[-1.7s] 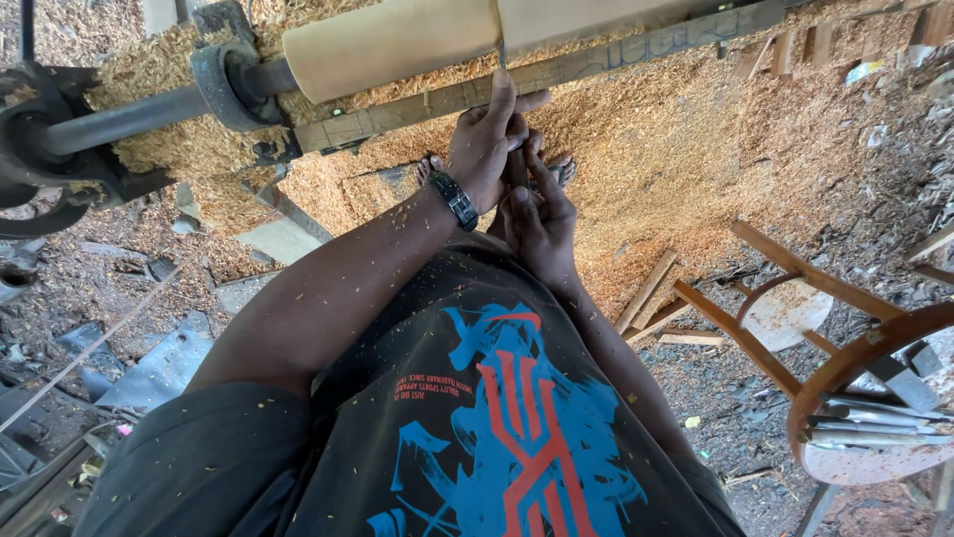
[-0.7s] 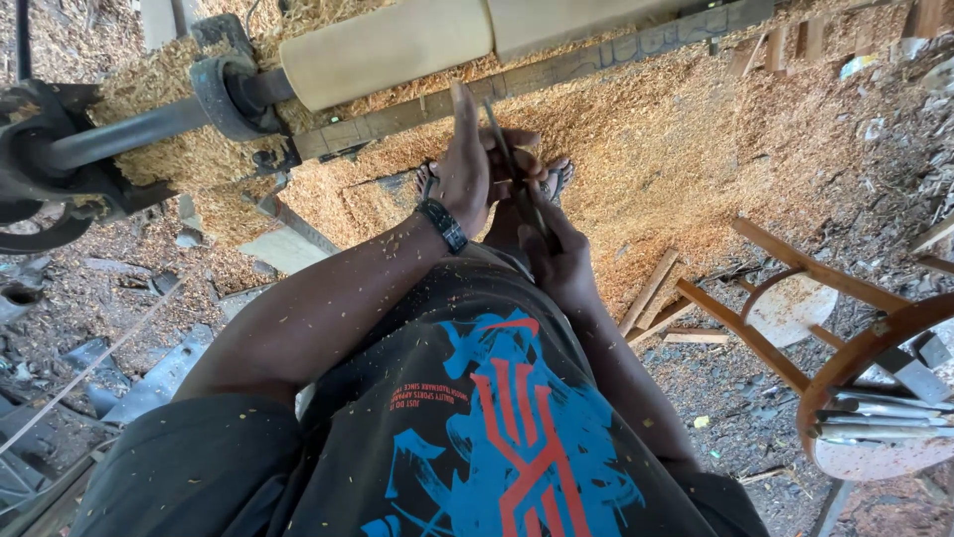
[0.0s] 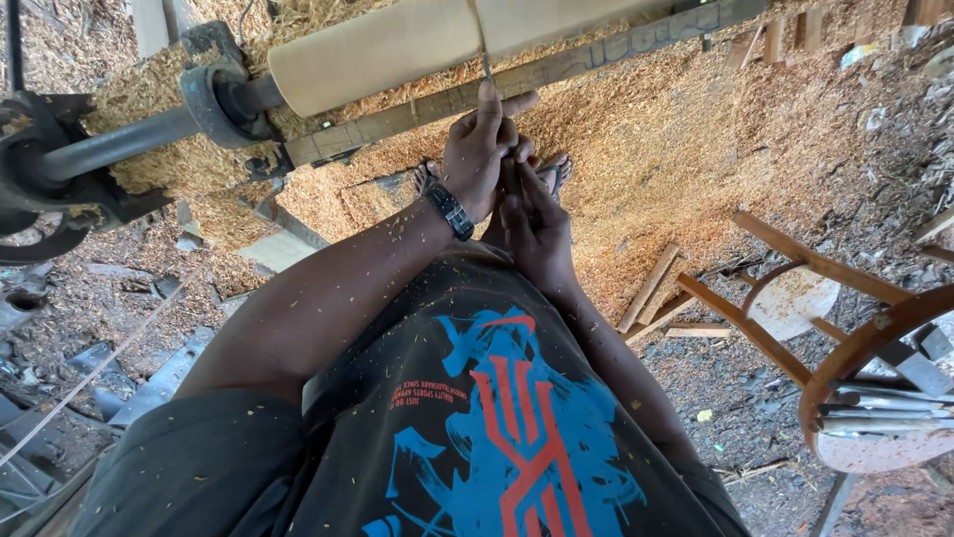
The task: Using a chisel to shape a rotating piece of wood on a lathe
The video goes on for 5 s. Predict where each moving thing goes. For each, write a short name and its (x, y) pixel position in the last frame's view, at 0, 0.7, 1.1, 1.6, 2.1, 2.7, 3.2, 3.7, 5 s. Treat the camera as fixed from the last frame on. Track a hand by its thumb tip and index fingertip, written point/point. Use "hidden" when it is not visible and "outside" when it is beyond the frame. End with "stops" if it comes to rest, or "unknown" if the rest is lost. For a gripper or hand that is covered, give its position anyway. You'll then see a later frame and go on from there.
short narrow chisel with dark handle: (502, 142) (505, 138) (505, 137) (507, 149) (629, 268) (816, 323) (903, 426) outside hidden
left hand: (488, 88)/(537, 95) (488, 83)/(541, 98) (489, 80)/(543, 99) (483, 94)/(533, 106) (475, 200)/(478, 175) (552, 273)/(542, 252) (577, 285)/(558, 268) (563, 298)/(539, 285) (645, 231)/(620, 241)
right hand: (512, 199)/(516, 159) (512, 194)/(520, 154) (512, 192)/(519, 151) (522, 202)/(524, 158) (611, 285)/(602, 289) (799, 338)/(784, 325) (889, 415)/(883, 415) outside (806, 392)/(819, 410)

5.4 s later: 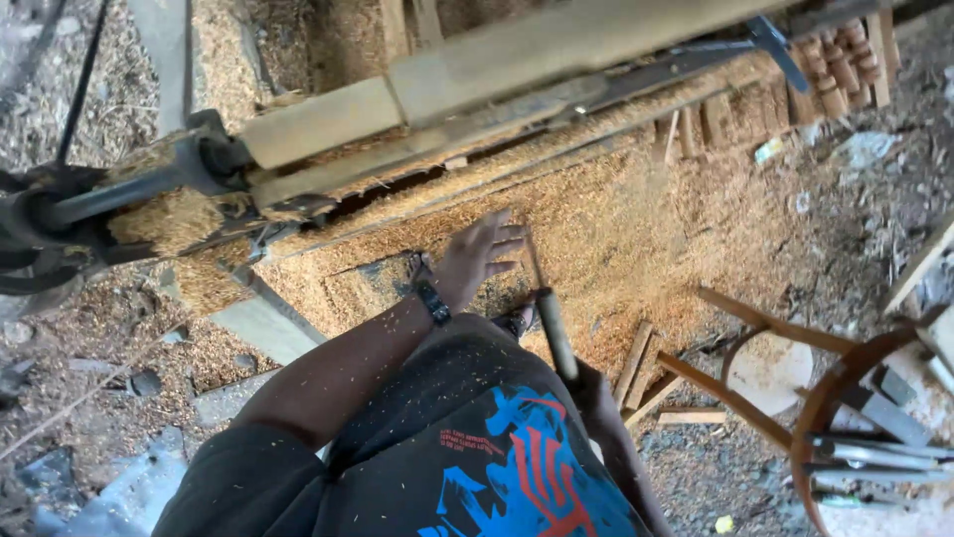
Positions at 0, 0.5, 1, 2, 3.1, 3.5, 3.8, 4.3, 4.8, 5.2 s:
long chisel with pale wooden handle: (555, 328) (442, 254) (429, 238) (432, 237) (433, 229) (432, 229) (431, 227) (441, 233) stops
left hand: (499, 218)/(510, 213) (412, 162)/(433, 154) (410, 146)/(416, 173) (406, 143)/(434, 152) (414, 143)/(439, 151) (418, 145)/(441, 152) (414, 141)/(438, 151) (404, 145)/(438, 147) stops
right hand: (565, 379)/(568, 379) (469, 331)/(470, 349) (456, 318)/(453, 342) (456, 317)/(449, 332) (455, 303)/(450, 327) (453, 298)/(443, 325) (454, 302)/(449, 328) (472, 316)/(480, 322) stops

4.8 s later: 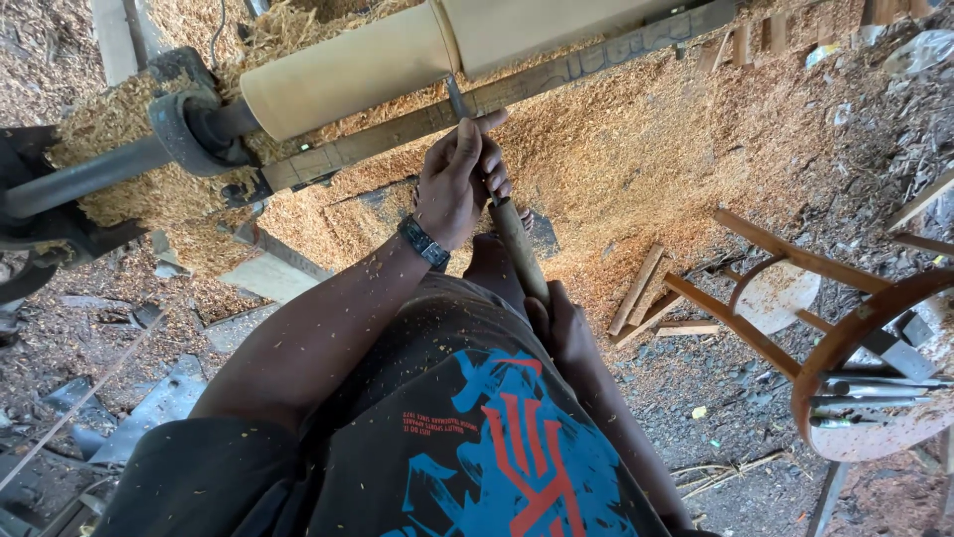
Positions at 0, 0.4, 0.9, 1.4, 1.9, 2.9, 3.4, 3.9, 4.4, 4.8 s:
long chisel with pale wooden handle: (504, 216) (502, 216) (497, 215) (495, 215) (496, 213) (482, 234) (477, 225) stops
left hand: (465, 122)/(505, 111) (466, 120)/(507, 111) (474, 123)/(507, 115) (484, 118)/(510, 118) (483, 115)/(509, 115) (455, 136)/(478, 127) (458, 124)/(486, 121) (454, 121)/(484, 123) (456, 128)/(488, 119) (454, 130)/(487, 120)
right hand: (529, 300)/(539, 299) (526, 301)/(537, 303) (521, 302)/(532, 320) (523, 303)/(506, 315) (526, 299)/(509, 310) (507, 318)/(502, 333) (496, 312)/(492, 330) (503, 311)/(497, 324) (507, 307)/(516, 326) (510, 305)/(519, 324)

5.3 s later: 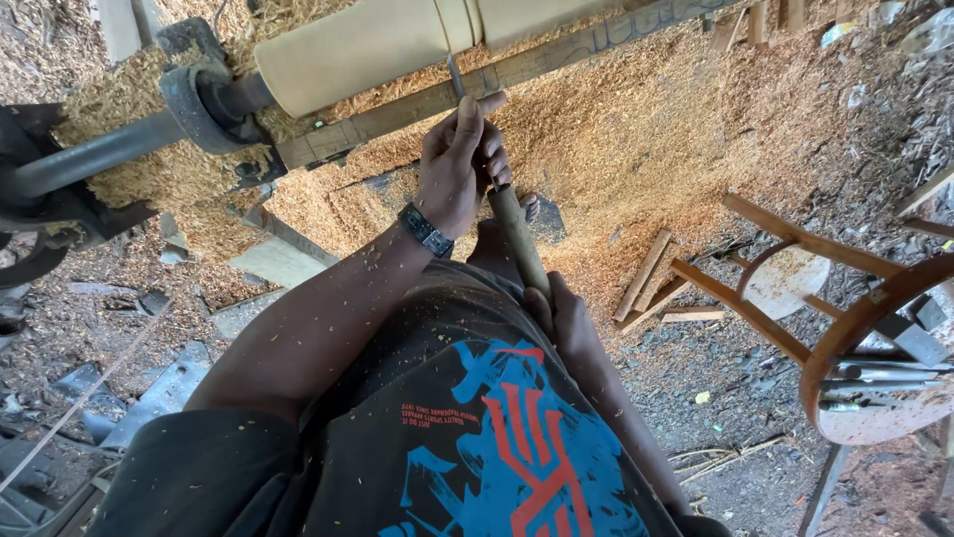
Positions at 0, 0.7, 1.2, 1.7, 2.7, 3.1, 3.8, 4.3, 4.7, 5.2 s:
long chisel with pale wooden handle: (502, 200) (498, 202) (501, 199) (502, 196) (499, 197) (498, 203) (514, 271) (516, 234) (493, 213) (492, 208)
left hand: (472, 105)/(509, 94) (480, 98)/(510, 97) (473, 105)/(505, 93) (471, 107)/(505, 92) (484, 100)/(508, 91) (480, 106)/(505, 94) (403, 182)/(429, 178) (476, 144)/(503, 131) (471, 120)/(487, 96) (469, 113)/(491, 94)
right hand: (528, 289)/(546, 306) (527, 290)/(513, 308) (527, 285)/(539, 304) (529, 283)/(545, 300) (526, 288)/(525, 308) (526, 294)/(514, 306) (580, 344)/(589, 322) (552, 333)/(542, 338) (521, 318)/(524, 332) (523, 313)/(537, 334)

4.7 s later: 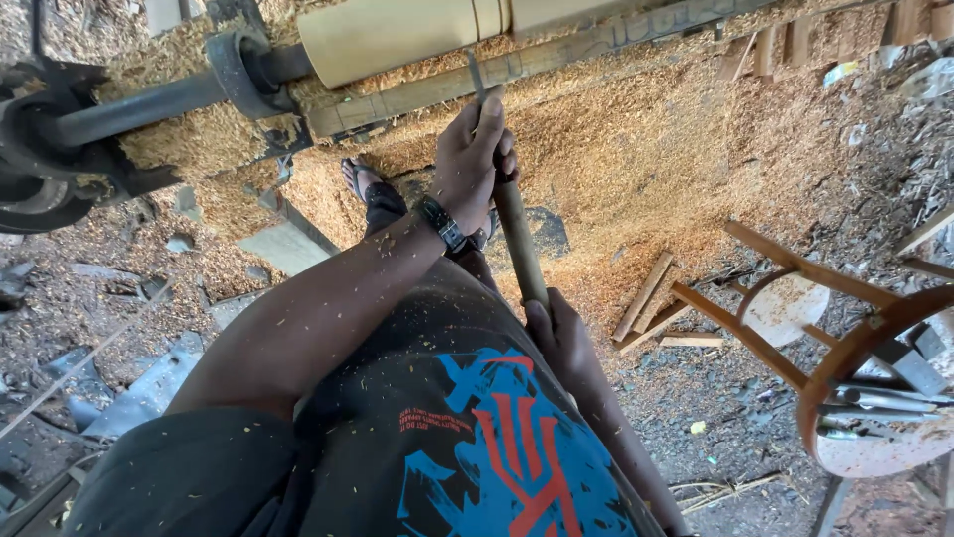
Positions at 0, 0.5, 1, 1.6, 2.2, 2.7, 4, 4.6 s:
left hand: (494, 104)/(508, 88) (492, 98)/(512, 87) (494, 98)/(511, 84) (497, 101)/(511, 87) (496, 99)/(514, 99) (482, 107)/(498, 91) (484, 105)/(500, 95) (497, 97)/(497, 135)
right hand: (527, 303)/(528, 320) (530, 299)/(541, 322) (525, 295)/(536, 318) (520, 295)/(510, 310) (512, 294)/(509, 313) (514, 307)/(527, 313) (521, 294)/(525, 315) (525, 297)/(518, 326)

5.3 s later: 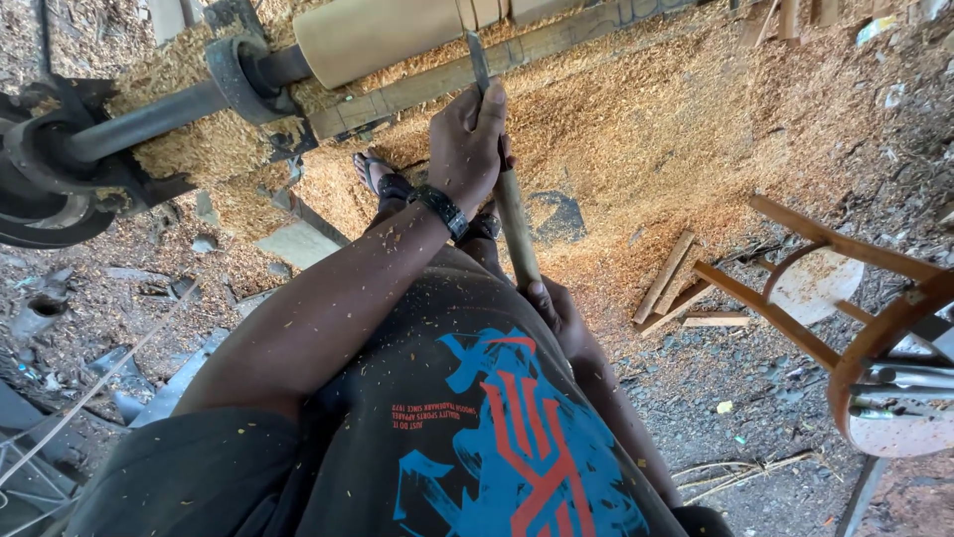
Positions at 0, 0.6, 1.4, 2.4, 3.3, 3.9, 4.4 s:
long chisel with pale wooden handle: (505, 183) (503, 185) (510, 187) (510, 186) (511, 186) (486, 217) (424, 226)
left hand: (501, 87)/(504, 127) (496, 87)/(502, 124) (490, 101)/(500, 79) (483, 98)/(502, 79) (486, 94)/(505, 81) (478, 126)/(483, 143) (397, 135)/(423, 128)
right hand: (536, 285)/(530, 313) (537, 285)/(528, 316) (540, 285)/(545, 303) (537, 283)/(548, 302) (537, 284)/(549, 306) (516, 312)/(503, 329) (463, 324)/(461, 343)

